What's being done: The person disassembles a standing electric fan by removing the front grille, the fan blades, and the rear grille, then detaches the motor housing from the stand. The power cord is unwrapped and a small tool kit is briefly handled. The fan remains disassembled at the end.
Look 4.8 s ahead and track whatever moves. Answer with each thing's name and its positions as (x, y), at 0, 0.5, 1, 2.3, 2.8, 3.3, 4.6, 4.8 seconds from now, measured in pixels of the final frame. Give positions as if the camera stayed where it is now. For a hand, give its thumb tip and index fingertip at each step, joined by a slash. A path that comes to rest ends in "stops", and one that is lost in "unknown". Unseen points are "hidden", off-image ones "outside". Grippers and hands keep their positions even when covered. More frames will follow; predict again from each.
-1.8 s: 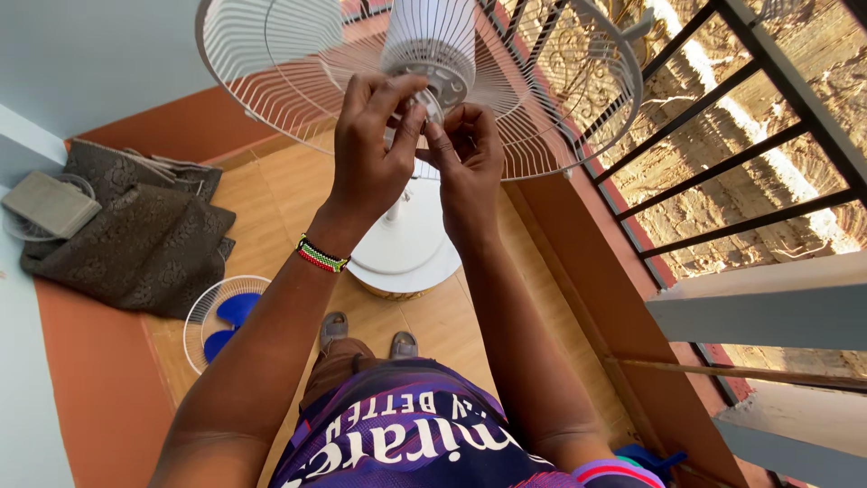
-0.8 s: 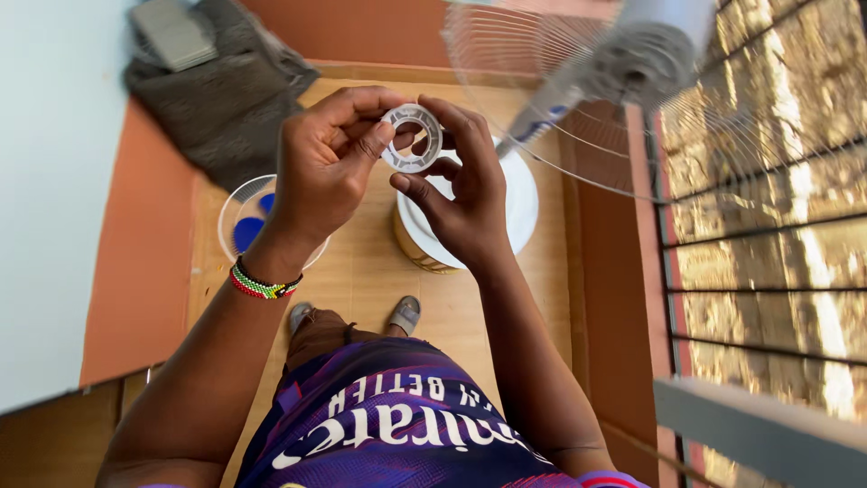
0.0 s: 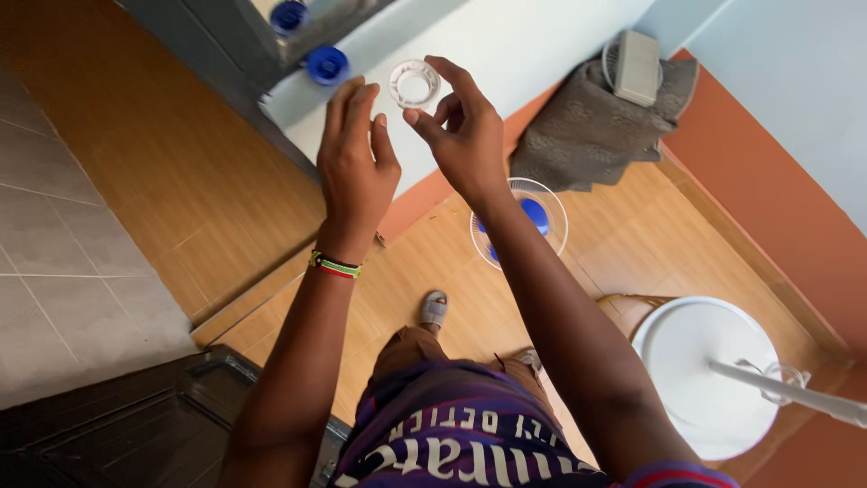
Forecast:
white plastic lock nut ring: (415, 84) (372, 68) (406, 82) hidden hidden hidden hidden hidden
white wire rear fan grille: hidden hidden hidden outside outside (824, 452) (813, 464) (786, 452)
left hand: (378, 115)/(375, 84) (368, 107)/(360, 72) (623, 196)/(640, 183) outside outside (724, 440)/(751, 386) (760, 387)/(750, 353) (747, 351)/(779, 317)
right hand: (407, 117)/(431, 61) (374, 103)/(400, 44) (590, 213)/(625, 190) outside outside outside (716, 388)/(722, 392) (618, 385)/(638, 385)

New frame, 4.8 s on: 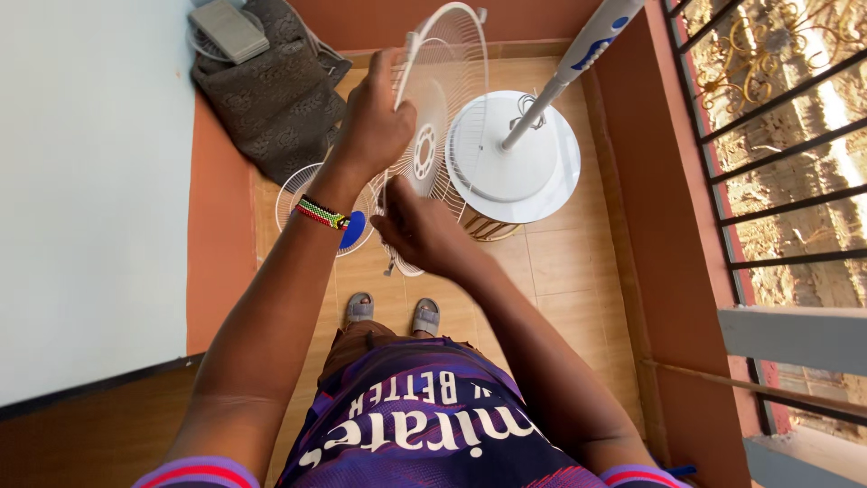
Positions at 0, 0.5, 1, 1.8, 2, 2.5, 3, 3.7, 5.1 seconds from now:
white wire rear fan grille: (427, 146) (433, 179) (438, 174) (394, 89) (426, 86) (360, 112) (340, 136) (331, 107) (340, 195)
left hand: (414, 100)/(402, 55) (405, 151)/(416, 108) (398, 154)/(407, 107) (347, 163)/(348, 131) (381, 197)/(365, 155) (300, 105)/(287, 76) (313, 70)/(305, 61) (311, 187)/(302, 170) (342, 241)/(337, 237)
right hand: (377, 222)/(391, 204) (410, 120)/(416, 105) (426, 104)/(431, 89) (366, 203)/(365, 169) (361, 77)/(364, 64) (366, 182)/(372, 164) (366, 214)/(367, 195) (366, 178)/(355, 169) (372, 228)/(379, 219)

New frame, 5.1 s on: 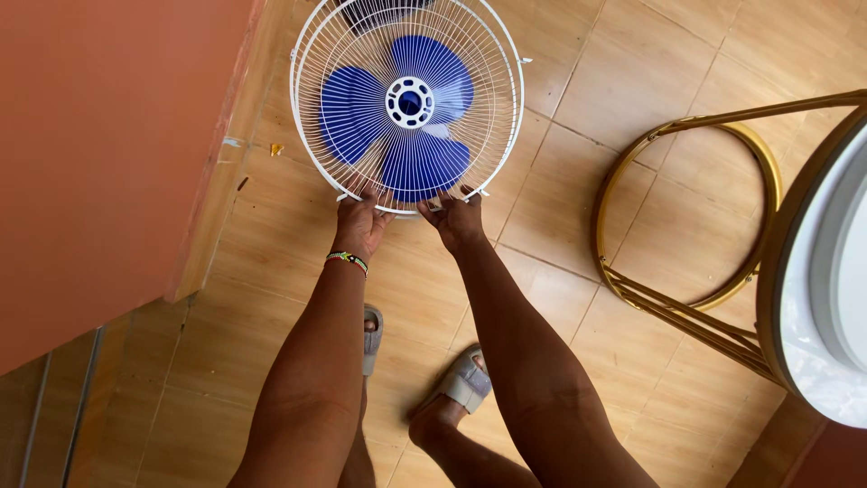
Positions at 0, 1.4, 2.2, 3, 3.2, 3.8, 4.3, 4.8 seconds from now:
white wire rear fan grille: (409, 103) (413, 135) stops

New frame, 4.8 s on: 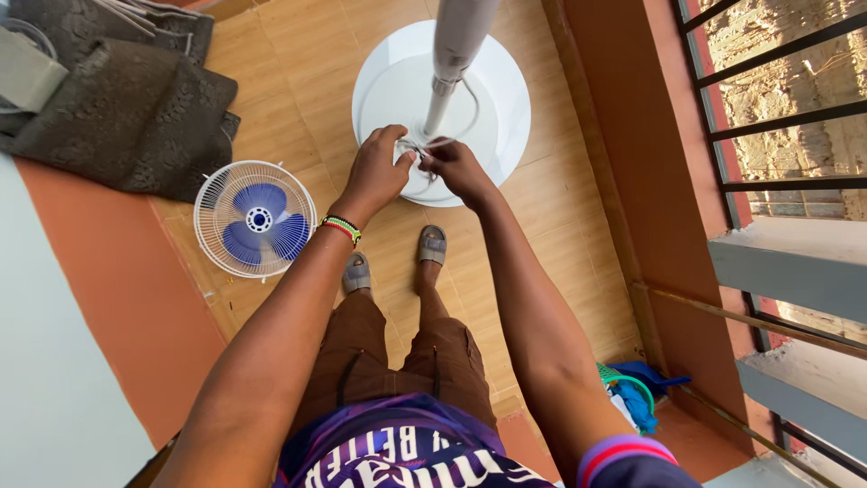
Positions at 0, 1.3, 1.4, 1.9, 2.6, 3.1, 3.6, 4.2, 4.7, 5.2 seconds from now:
white power cord: (417, 155) outside outside outside outside outside outside outside outside outside
left hand: (413, 154)/(405, 133) (417, 174)/(430, 209) (425, 176)/(437, 213) (468, 215)/(465, 231) (483, 224)/(469, 230) (479, 202)/(459, 220) (486, 208)/(476, 247) (493, 215)/(479, 240) (495, 206)/(482, 235) (503, 213)/(486, 232)
right hand: (422, 159)/(422, 158) (483, 261)/(494, 267) (481, 258)/(491, 261) (520, 217)/(488, 252) (490, 237)/(486, 250) (506, 243)/(514, 247) (499, 260)/(513, 261) (498, 244)/(496, 262) (537, 252)/(545, 251) (517, 226)/(492, 257)

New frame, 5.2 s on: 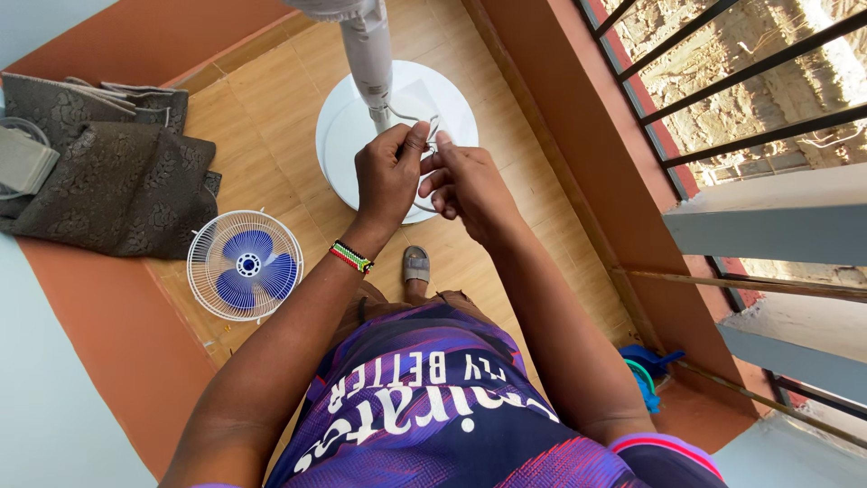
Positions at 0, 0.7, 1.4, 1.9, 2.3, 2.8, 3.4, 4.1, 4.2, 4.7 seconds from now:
white power cord: (428, 146) (428, 167) (419, 165) (407, 138) (411, 149) (399, 120) (417, 131) (399, 166) stops
left hand: (426, 125)/(420, 152) (418, 136)/(421, 165) (393, 151)/(407, 158) (361, 102)/(376, 126) (375, 116)/(388, 134) (343, 87)/(365, 112) (379, 109)/(389, 128) (381, 132)/(395, 151) (382, 133)/(394, 153) (401, 141)/(400, 160)
right hand: (441, 139)/(427, 172) (447, 145)/(456, 152) (492, 151)/(484, 127) (440, 171)/(439, 170) (428, 150)/(406, 155) (438, 147)/(413, 154) (424, 195)/(432, 200) (412, 176)/(420, 176) (403, 186)/(404, 177) (439, 116)/(431, 130)

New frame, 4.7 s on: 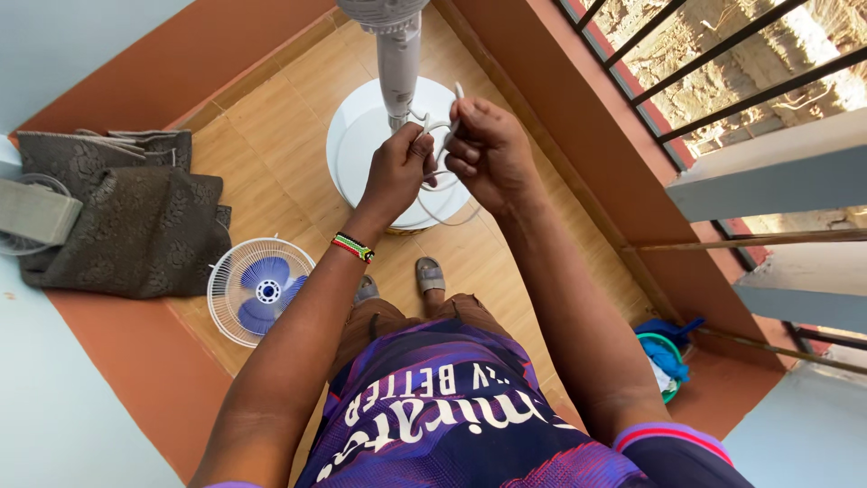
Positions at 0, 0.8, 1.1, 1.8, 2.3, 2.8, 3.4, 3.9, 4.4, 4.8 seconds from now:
white power cord: (439, 156) (410, 146) (402, 133) (424, 141) (440, 151) (455, 130) (450, 143) (422, 151) (445, 182) (486, 179)
left hand: (430, 135)/(430, 154) (360, 120)/(376, 138) (359, 105)/(376, 123) (400, 116)/(410, 122) (415, 121)/(428, 124) (430, 127)/(438, 134) (408, 124)/(415, 135) (387, 129)/(395, 134) (441, 173)/(454, 189) (444, 195)/(446, 222)
right hand: (470, 104)/(463, 118) (557, 100)/(559, 126) (489, 161)/(485, 170) (417, 183)/(415, 192) (493, 120)/(483, 125) (527, 63)/(515, 85) (534, 57)/(526, 76) (502, 73)/(495, 103) (480, 88)/(471, 108) (642, 82)/(619, 88)

